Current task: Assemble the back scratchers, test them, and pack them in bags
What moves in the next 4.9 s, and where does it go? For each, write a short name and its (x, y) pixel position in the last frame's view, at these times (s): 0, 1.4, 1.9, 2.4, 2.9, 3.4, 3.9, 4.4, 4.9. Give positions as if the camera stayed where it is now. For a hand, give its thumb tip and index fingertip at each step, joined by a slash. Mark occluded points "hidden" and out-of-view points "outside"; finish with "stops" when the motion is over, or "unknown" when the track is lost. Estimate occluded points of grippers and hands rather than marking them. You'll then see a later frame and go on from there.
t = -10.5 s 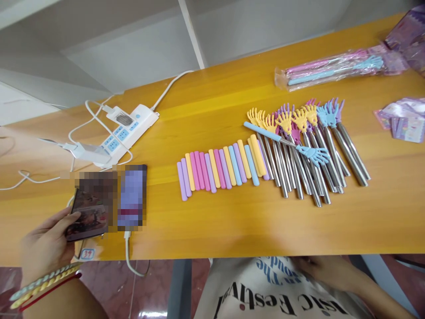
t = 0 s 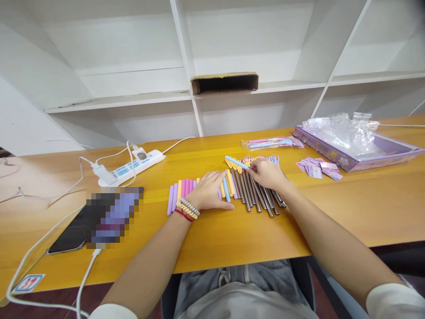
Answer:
blue telescopic back scratcher: (247, 168) (234, 179) (229, 180) (214, 165) (217, 160) (228, 158) (230, 158) (225, 168) (218, 166)
left hand: (233, 208)/(229, 171) (229, 180)/(219, 173) (230, 178)/(229, 174) (184, 155)/(183, 160) (169, 153)/(151, 155) (151, 159)/(132, 155) (159, 162)/(142, 158) (213, 166)/(182, 158) (206, 163)/(173, 156)
right hand: (249, 169)/(253, 171) (242, 181)/(240, 180) (239, 188)/(238, 182) (258, 167)/(255, 162) (270, 160)/(269, 157) (300, 148)/(304, 150) (300, 145)/(306, 149) (248, 167)/(250, 165) (244, 174)/(242, 168)

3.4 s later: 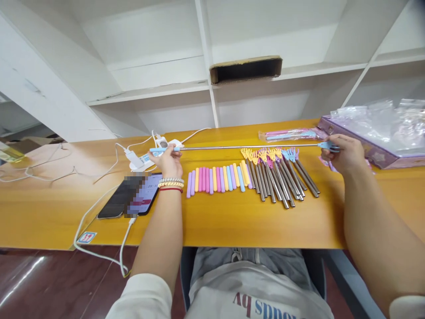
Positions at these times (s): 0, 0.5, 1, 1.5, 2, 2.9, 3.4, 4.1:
blue telescopic back scratcher: (244, 147) (246, 147) (242, 156) (234, 154) (233, 157) (236, 159) (225, 151) (249, 145)
left hand: (172, 146)/(157, 142) (179, 148)/(164, 144) (230, 153)/(200, 145) (223, 151)/(192, 143) (227, 153)/(217, 152) (239, 156)/(232, 157) (200, 143)/(188, 142) (183, 141)/(154, 138)
right hand: (325, 139)/(329, 141) (325, 135)/(332, 140) (265, 156)/(267, 154) (260, 163)/(258, 158) (257, 163)/(256, 162) (250, 163)/(248, 162) (265, 156)/(262, 155) (322, 141)/(322, 143)

